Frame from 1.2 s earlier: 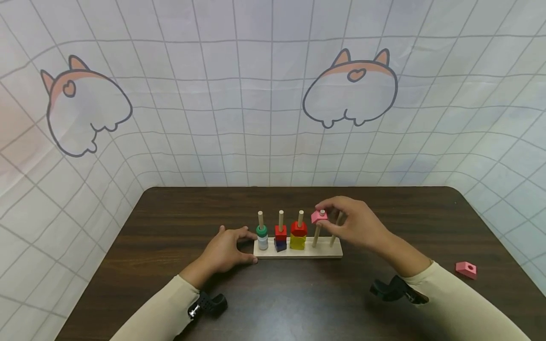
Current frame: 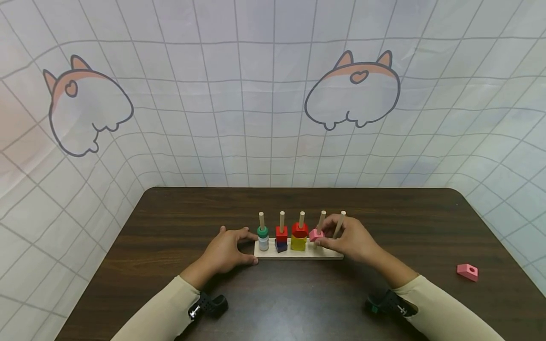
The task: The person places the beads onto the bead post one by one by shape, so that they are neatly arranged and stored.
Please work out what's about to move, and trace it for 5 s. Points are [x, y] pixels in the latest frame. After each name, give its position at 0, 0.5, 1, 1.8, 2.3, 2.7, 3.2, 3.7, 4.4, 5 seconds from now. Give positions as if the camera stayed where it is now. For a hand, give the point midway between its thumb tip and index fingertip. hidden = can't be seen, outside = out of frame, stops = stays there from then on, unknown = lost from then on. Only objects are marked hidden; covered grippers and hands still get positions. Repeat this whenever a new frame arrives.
pink trapezoid bead: [467, 272] [467, 272] [467, 272] [467, 272] [467, 272] [467, 272] [469, 272] [462, 266] [404, 245] [375, 228]
right hand: [317, 236] [316, 242] [320, 242] [378, 238] [419, 245] [441, 258] [454, 264] [449, 261] [395, 242] [370, 228]

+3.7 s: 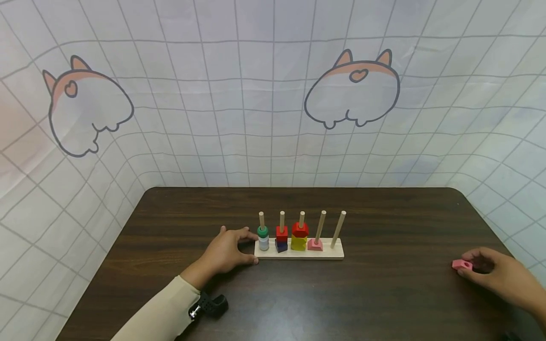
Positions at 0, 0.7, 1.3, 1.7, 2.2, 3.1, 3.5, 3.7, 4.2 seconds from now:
pink trapezoid bead: [462, 265] [404, 244] [375, 228] [369, 216] [357, 206] [330, 208] [324, 210] [321, 216] [319, 223]
right hand: [450, 261] [396, 242] [370, 227] [365, 217] [354, 209] [328, 210] [322, 212] [318, 216] [318, 217]

